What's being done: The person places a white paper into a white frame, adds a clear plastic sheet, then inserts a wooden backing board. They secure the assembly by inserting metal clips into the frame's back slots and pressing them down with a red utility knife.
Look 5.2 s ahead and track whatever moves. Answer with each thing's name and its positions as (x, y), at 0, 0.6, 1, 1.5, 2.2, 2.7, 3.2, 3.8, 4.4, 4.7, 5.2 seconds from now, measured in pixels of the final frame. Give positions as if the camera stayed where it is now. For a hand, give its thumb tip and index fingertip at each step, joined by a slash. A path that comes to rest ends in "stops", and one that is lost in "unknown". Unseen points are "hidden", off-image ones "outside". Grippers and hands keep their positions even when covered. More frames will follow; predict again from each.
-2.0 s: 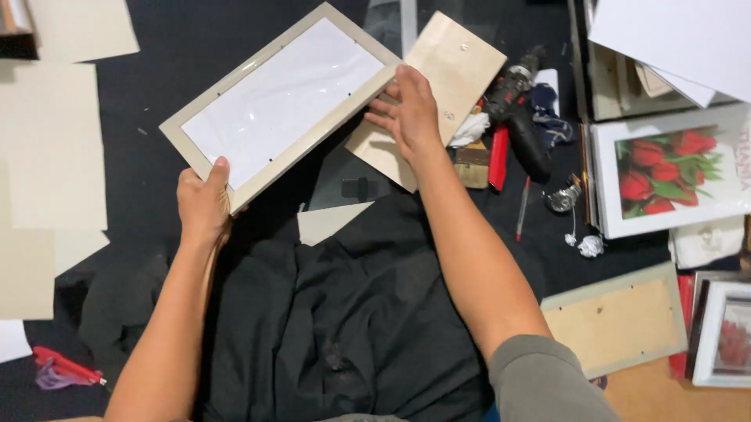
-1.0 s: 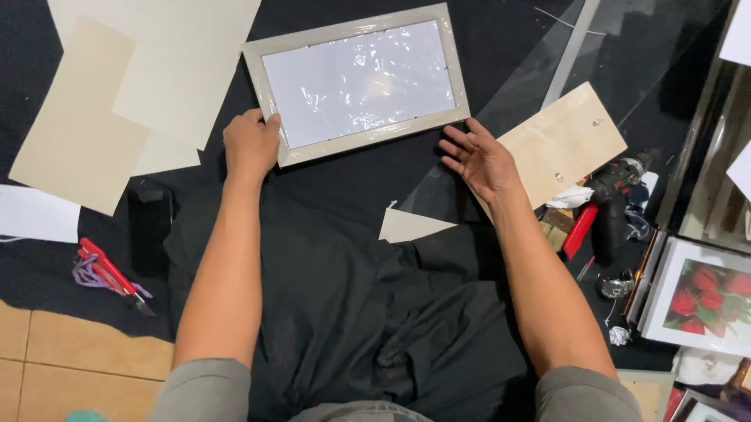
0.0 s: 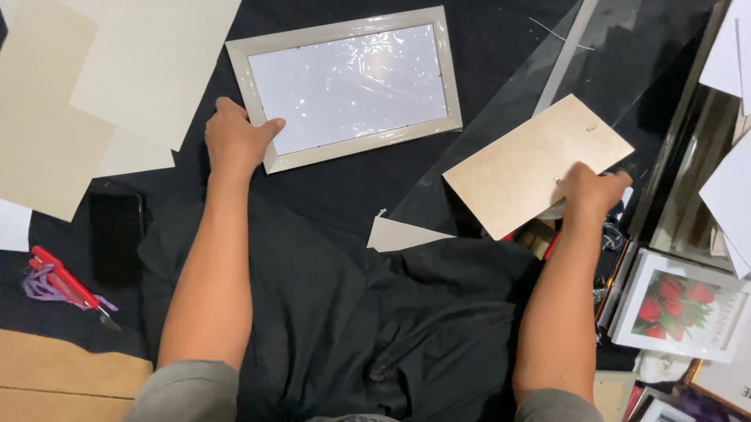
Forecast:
white picture frame: (346, 88) (344, 88) (344, 88) (344, 88) (344, 88) (344, 88) (344, 88) (343, 91) (338, 100) (330, 117) (316, 117)
wooden backing board: (537, 166) (560, 86) (607, 104) (461, 73) (365, 76) (356, 83) (351, 89) (348, 89) (343, 101) (334, 118) (320, 119)
left hand: (280, 120)/(243, 118) (298, 110)/(248, 81) (296, 120)/(235, 84) (258, 90)/(233, 88) (248, 96)/(237, 90) (272, 104)/(241, 94) (270, 108)/(237, 93) (271, 103)/(241, 95) (269, 105)/(232, 98) (254, 120)/(221, 99) (245, 119)/(208, 101)
right hand: (573, 170)/(602, 168) (609, 138)/(607, 159) (632, 161)/(639, 153) (504, 116)/(510, 118) (414, 105)/(420, 110) (403, 113)/(411, 123) (419, 94)/(427, 106) (414, 80)/(445, 61) (411, 113)/(439, 94) (417, 144)/(432, 118) (407, 146)/(421, 117)

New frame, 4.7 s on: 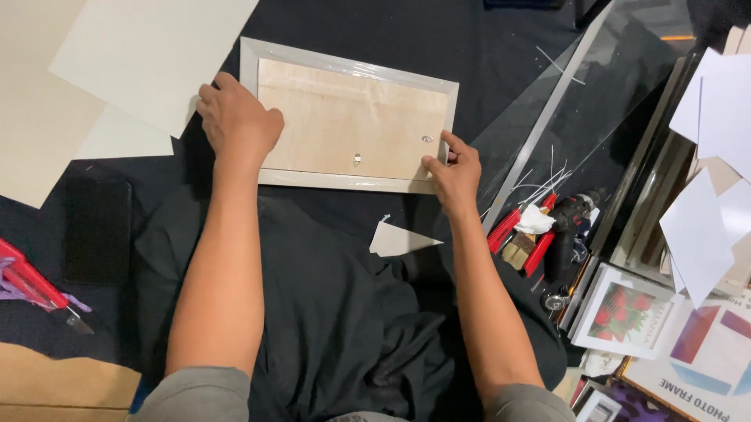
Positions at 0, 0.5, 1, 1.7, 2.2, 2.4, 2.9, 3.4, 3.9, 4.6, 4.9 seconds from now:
white picture frame: (347, 120) (332, 118) (341, 108) (349, 114) stops
wooden backing board: (350, 121) (335, 120) (344, 110) (347, 112) (357, 109) (358, 116) (359, 115) (354, 101) (351, 117) stops
left hand: (266, 115)/(232, 88) (257, 112)/(218, 89) (250, 94)/(230, 89) (369, 131)/(354, 68) (414, 158)/(407, 65) (326, 57)/(287, 16) (219, 101)/(222, 82) (285, 55)/(278, 58) (289, 68)/(241, 68) (287, 66)/(267, 76) (282, 83)/(251, 92)
right hand: (429, 156)/(444, 131) (419, 157)/(433, 129) (421, 152)/(440, 119) (422, 156)/(443, 126) (445, 145)/(444, 130) (439, 137)/(440, 132) (445, 133)/(450, 129) (454, 129)/(449, 125) (446, 140)/(452, 132) (446, 140)/(449, 129) (438, 141)/(448, 128)

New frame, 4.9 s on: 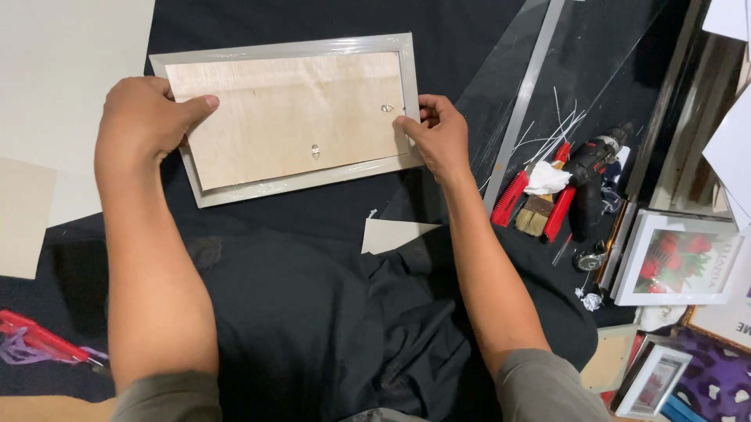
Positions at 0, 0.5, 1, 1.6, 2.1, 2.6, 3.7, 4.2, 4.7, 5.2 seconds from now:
wooden backing board: (293, 118) (297, 118) (300, 113) (297, 119) (280, 124) (268, 133) (279, 131) (290, 130) (296, 128) (295, 126)
left hand: (209, 104)/(176, 124) (211, 109)/(168, 95) (187, 111)/(173, 95) (180, 120)/(182, 113) (177, 150)/(184, 145) (195, 137)/(173, 153) (183, 146)/(181, 148) (199, 136)/(190, 144) (220, 113)/(188, 83) (189, 94)/(173, 91)
right hand: (400, 121)/(412, 103) (389, 136)/(412, 100) (390, 133)/(413, 99) (321, 140)/(332, 63) (238, 168)/(201, 81) (237, 174)/(200, 94) (239, 168)/(208, 83) (245, 166)/(231, 92) (260, 166)/(240, 100) (220, 136)/(209, 87)

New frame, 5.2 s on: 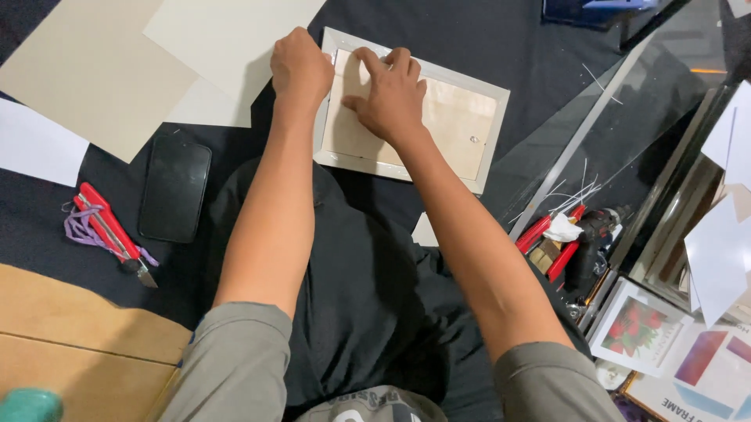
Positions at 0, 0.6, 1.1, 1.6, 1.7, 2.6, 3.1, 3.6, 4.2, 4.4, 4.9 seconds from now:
left hand: (326, 56)/(311, 49) (327, 56)/(311, 48) (335, 58)/(314, 44) (345, 68)/(312, 46) (343, 67)/(312, 46) (435, 139)/(452, 72) (432, 140)/(454, 73) (433, 137)/(451, 81) (434, 137)/(452, 80) (434, 138)/(451, 82) (431, 135)/(442, 72)
right hand: (345, 99)/(358, 57) (348, 96)/(358, 58) (343, 54)/(362, 55) (347, 70)/(376, 49) (363, 80)/(386, 63) (493, 84)/(490, 81) (463, 81)/(465, 63) (459, 82)/(462, 77) (459, 83)/(463, 78) (460, 82)/(464, 80) (451, 115)/(461, 98)

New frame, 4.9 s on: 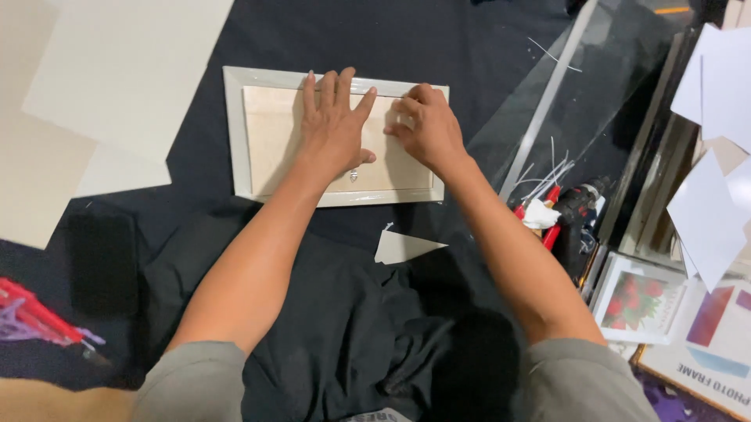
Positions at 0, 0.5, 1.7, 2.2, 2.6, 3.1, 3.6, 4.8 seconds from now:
white picture frame: (338, 138) (338, 138) (331, 137) (334, 113) (336, 107) (333, 102) (328, 116) (328, 116)
wooden backing board: (339, 140) (346, 138) (334, 138) (335, 113) (337, 107) (332, 102) (329, 116) (329, 116)
red utility knife: (507, 229) (507, 229) (507, 229) (507, 229) (507, 229) (507, 229) (522, 231) (490, 199)
left hand: (371, 153)/(367, 86) (228, 103)/(236, 108) (294, 106)/(218, 76) (276, 122)/(206, 80) (361, 145)/(351, 79) (369, 158)/(362, 92) (369, 179)/(360, 91) (391, 150)/(379, 83)
right hand: (389, 128)/(397, 107) (360, 125)/(373, 94) (428, 164)/(447, 153) (414, 117)/(450, 92) (464, 203)/(481, 178) (548, 215)/(540, 220) (520, 215)/(529, 235) (490, 183)/(489, 178)

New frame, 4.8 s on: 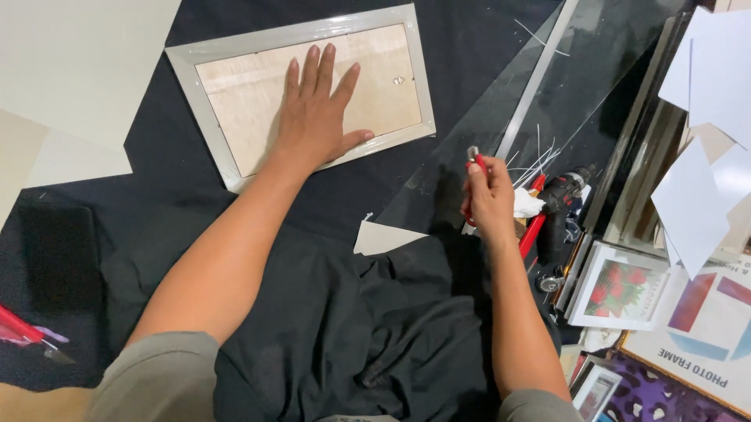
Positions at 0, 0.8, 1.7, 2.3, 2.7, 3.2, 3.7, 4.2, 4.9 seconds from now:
red utility knife: (473, 185) (409, 140) (405, 138) (422, 132) (421, 119) (408, 104) (373, 70) (359, 49) (315, 56)
left hand: (370, 134)/(355, 62) (369, 124)/(350, 62) (369, 125)/(350, 62) (367, 127)/(362, 70) (368, 129)/(362, 72) (366, 129)/(361, 74) (362, 131)/(346, 69) (363, 132)/(346, 69) (234, 52)/(182, 2)
right hand: (474, 168)/(472, 163) (394, 138)/(403, 138) (390, 137)/(403, 140) (405, 114)/(421, 107) (412, 101)/(410, 101) (403, 106)/(410, 106) (372, 73)/(366, 51) (353, 45)/(352, 40) (319, 65)/(306, 42)

